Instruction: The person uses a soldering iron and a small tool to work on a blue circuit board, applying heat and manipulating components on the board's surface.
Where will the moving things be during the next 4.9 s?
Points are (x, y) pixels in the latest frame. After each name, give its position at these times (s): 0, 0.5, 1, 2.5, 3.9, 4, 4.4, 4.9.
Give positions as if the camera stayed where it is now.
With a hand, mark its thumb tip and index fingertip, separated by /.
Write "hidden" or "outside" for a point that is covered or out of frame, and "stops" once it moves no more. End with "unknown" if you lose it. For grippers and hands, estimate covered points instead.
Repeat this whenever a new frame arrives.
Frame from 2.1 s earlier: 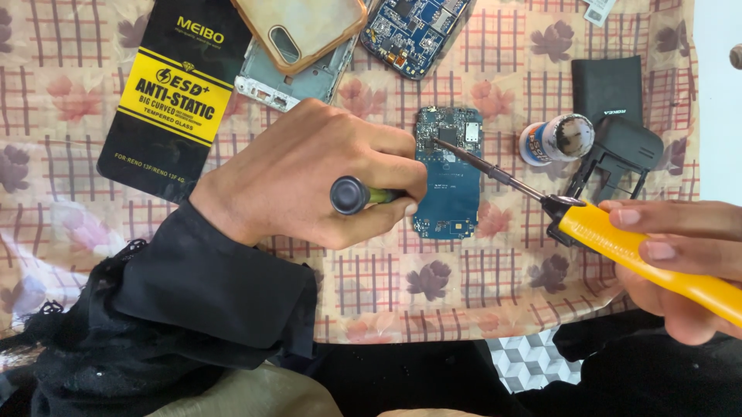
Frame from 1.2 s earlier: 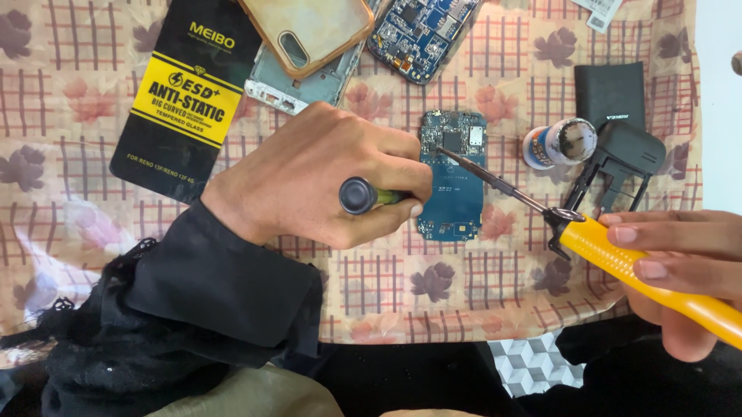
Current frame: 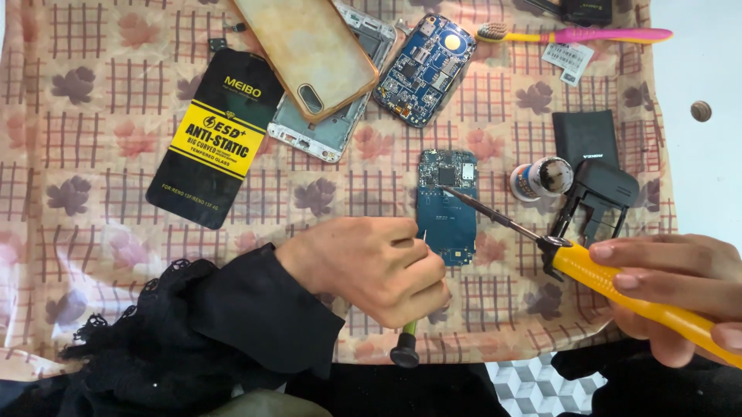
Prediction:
yellow-handled soldering iron: (580, 264) (594, 303) (589, 316) (577, 293) (601, 318) (600, 320) (597, 309) (596, 293)
green screwdriver with black cap: (412, 310) (431, 360) (462, 358) hidden (496, 400) (484, 396) (435, 323) (428, 345)
left hand: (429, 279)/(416, 274) (450, 365)/(430, 348) (460, 379)/(447, 366) (439, 365)/(435, 349) (453, 375)/(430, 365) (461, 380)/(482, 384) (468, 330)/(469, 299) (319, 416)/(347, 364)
right hand: (622, 329)/(703, 305) (734, 404)/(650, 318) (654, 362)/(649, 333) (610, 309)/(625, 295) (629, 351)/(651, 324) (637, 354)/(654, 328) (613, 324)/(639, 316) (609, 316)/(656, 321)

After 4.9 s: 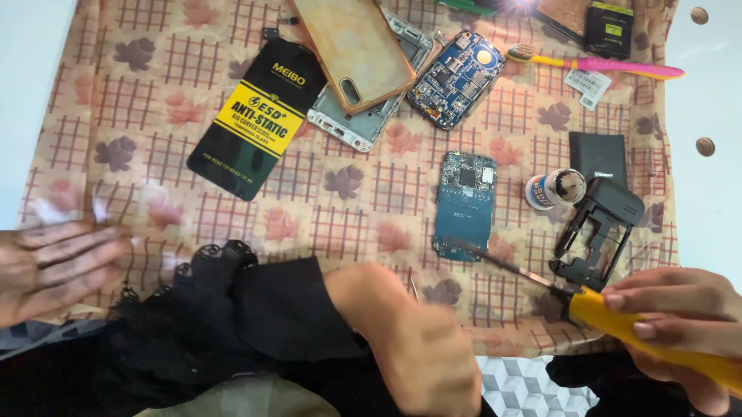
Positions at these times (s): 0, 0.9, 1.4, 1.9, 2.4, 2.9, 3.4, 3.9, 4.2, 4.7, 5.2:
yellow-handled soldering iron: (594, 310) (494, 219) (585, 209) (574, 231) (580, 253) (577, 292) (583, 299) (583, 307) stops
green screwdriver with black cap: (429, 342) (450, 388) (375, 153) (442, 141) (434, 159) (441, 182) (442, 190) (443, 196) (443, 198) (445, 203) (445, 204)
left hand: (315, 402)/(352, 349) (301, 373)/(324, 341) (417, 159)/(404, 149) (467, 160)/(423, 158) (467, 180)/(444, 164) (468, 193)/(452, 176) (466, 203)/(453, 180) (468, 207)/(457, 181) stops
right hand: (604, 335)/(650, 340) (557, 276)/(620, 252) (666, 252)/(730, 247) (612, 260)/(645, 234) (629, 305)/(684, 297) (681, 352)/(703, 325) (670, 350)/(661, 323) (640, 366)/(660, 335) (640, 378)/(654, 332) (654, 393)/(654, 333) (672, 399)/(656, 326)

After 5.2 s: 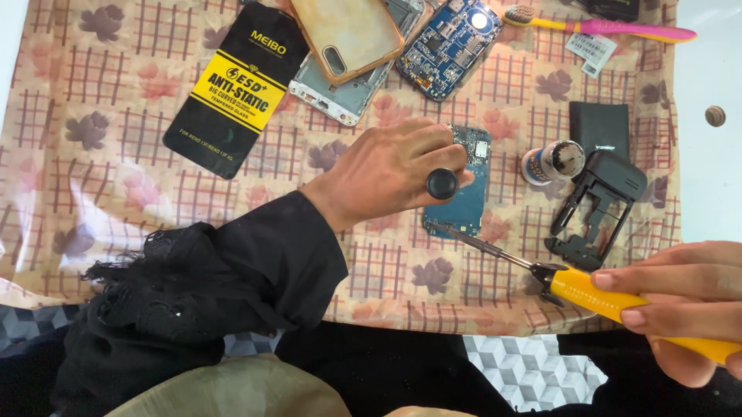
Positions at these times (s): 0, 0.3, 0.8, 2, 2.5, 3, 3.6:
yellow-handled soldering iron: (576, 287) (573, 298) (562, 320) (577, 300) (579, 302) (737, 250) (739, 245)
green screwdriver with black cap: (441, 183) (442, 186) (441, 188) (452, 184) (452, 185) (433, 182) (425, 186)
left hand: (464, 188)/(455, 160) (467, 188)/(456, 162) (465, 191)/(457, 162) (470, 192)/(466, 158) (471, 192)/(470, 157) (464, 182)/(450, 161) (459, 180)/(443, 166)
right hand: (668, 377)/(655, 304) (660, 405)/(676, 345) (616, 406)/(615, 362) (677, 405)/(646, 329) (688, 403)/(655, 336) (712, 336)/(712, 302) (703, 305)/(707, 278)

